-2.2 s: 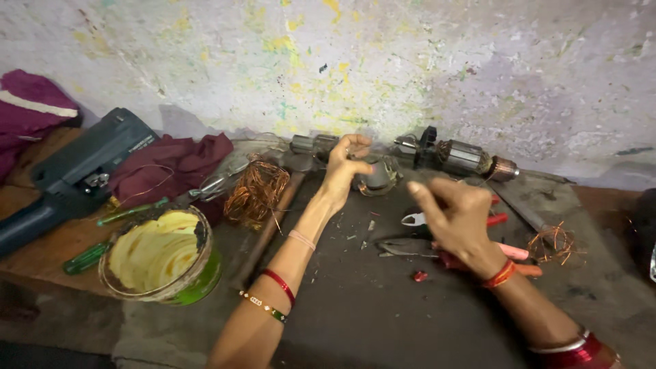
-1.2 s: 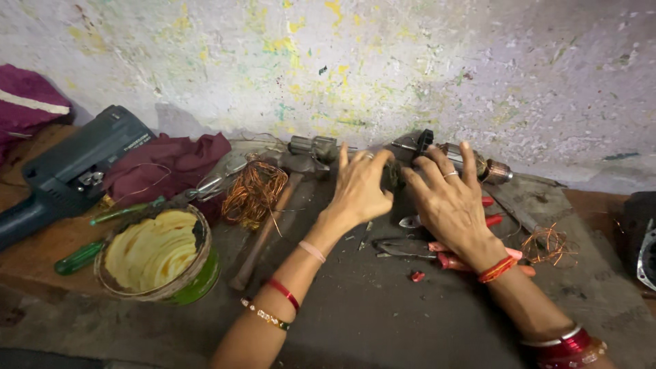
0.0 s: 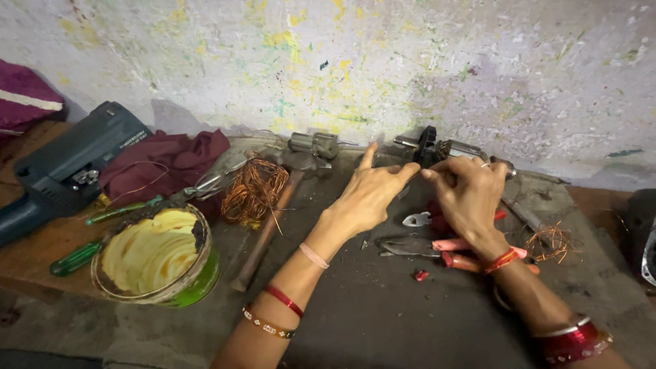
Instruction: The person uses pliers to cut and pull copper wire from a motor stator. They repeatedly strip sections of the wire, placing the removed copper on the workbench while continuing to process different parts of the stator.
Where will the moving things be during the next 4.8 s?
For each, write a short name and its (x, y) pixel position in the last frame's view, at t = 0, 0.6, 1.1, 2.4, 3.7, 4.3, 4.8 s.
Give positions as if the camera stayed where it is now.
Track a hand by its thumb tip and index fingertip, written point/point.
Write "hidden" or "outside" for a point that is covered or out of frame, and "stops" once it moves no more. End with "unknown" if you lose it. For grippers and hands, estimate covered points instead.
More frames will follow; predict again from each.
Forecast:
grey motor stator with copper windings: (395, 179) (396, 182) (392, 183) (388, 167) (394, 179) stops
long copper wire strand: (424, 170) (414, 182) (405, 192) (458, 166) hidden (440, 180) (413, 204)
left hand: (380, 199)/(414, 162) (415, 214)/(386, 150) (399, 212)/(383, 149) (364, 186)/(395, 142) (388, 211)/(391, 159) (370, 201)/(375, 176) (384, 209)/(381, 153)
right hand: (424, 174)/(433, 174) (419, 189)/(413, 173) (411, 192)/(421, 187) (485, 153)/(493, 159) (413, 206)/(422, 204) (447, 186)/(457, 183) (421, 202)/(433, 199)

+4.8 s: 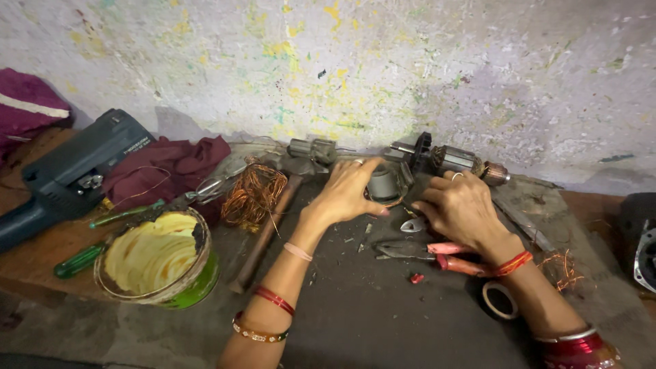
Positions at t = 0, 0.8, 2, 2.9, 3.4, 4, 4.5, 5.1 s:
grey motor stator with copper windings: (386, 182) (384, 190) (396, 176) (406, 177) (395, 172) (393, 184) (374, 192) (375, 189)
long copper wire strand: (409, 209) hidden (410, 185) (421, 174) (411, 177) (401, 187) (394, 194) (384, 195)
left hand: (381, 214)/(378, 160) (370, 207)/(373, 162) (385, 159)/(388, 165) (422, 206)/(412, 161) (414, 208)/(403, 152) (398, 211)/(391, 161) (383, 167)/(383, 164) (383, 170)/(385, 167)
right hand: (417, 207)/(428, 205) (400, 225)/(399, 215) (419, 181)/(420, 186) (428, 175)/(425, 183) (419, 180)/(417, 185) (400, 198)/(412, 209) (403, 204)/(417, 205) (423, 165)/(420, 204)

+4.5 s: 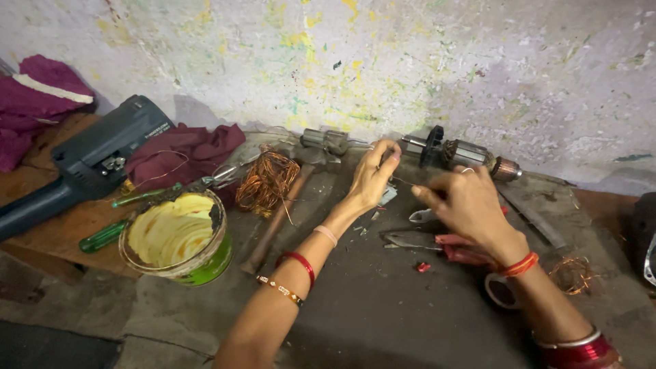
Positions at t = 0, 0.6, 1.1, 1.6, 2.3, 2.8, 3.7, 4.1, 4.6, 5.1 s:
grey motor stator with copper windings: (385, 181) (387, 179) (390, 169) (391, 172) (393, 178) (385, 184) (393, 175) (401, 177) (378, 182) (383, 183)
long copper wire strand: (406, 183) (396, 183) hidden hidden hidden (397, 185) (408, 191) (399, 197) (397, 196) (400, 187)
left hand: (396, 156)/(396, 153) (395, 160)/(397, 157) (396, 166)/(403, 155) (396, 166)/(403, 153) (399, 154)/(406, 153) (400, 157)/(404, 156) (390, 202)/(403, 158) (392, 206)/(405, 161) (384, 168)/(392, 160) (398, 166)/(397, 156)
right hand: (415, 193)/(428, 195) (437, 154)/(433, 193) (412, 175)/(412, 208) (402, 185)/(399, 216) (405, 177)/(409, 210) (425, 163)/(421, 196) (419, 187)/(434, 199) (407, 202)/(424, 201) (406, 204)/(435, 214) (455, 148)/(441, 188)

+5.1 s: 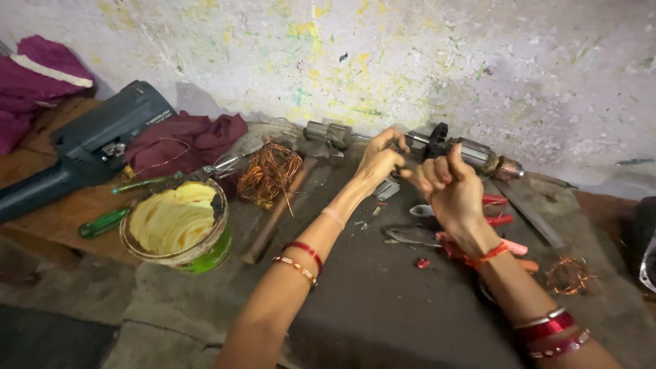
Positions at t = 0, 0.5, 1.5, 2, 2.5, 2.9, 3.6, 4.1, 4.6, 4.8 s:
grey motor stator with copper windings: (388, 175) (393, 158) (385, 173) (397, 168) (389, 162) (393, 162) (404, 162) (395, 163) (396, 162) (401, 157)
long copper wire strand: (406, 178) (406, 183) (406, 191) (410, 185) (414, 178) (389, 177) (397, 178) (420, 180) (441, 182) (460, 172)
left hand: (404, 159)/(404, 149) (395, 157)/(405, 149) (389, 155)/(399, 145) (408, 189)/(409, 131) (399, 172)/(404, 140) (385, 140)/(390, 134) (398, 143)/(402, 134) (386, 131)/(393, 136) (383, 163)/(387, 139) (384, 163)/(385, 139)
right hand: (463, 141)/(448, 181) (407, 174)/(409, 209) (444, 145)/(456, 186) (452, 150)/(457, 190) (463, 150)/(456, 193) (431, 167)/(413, 193) (406, 187)/(408, 212) (433, 192)/(431, 215) (505, 155)/(483, 187) (561, 138)/(539, 173)

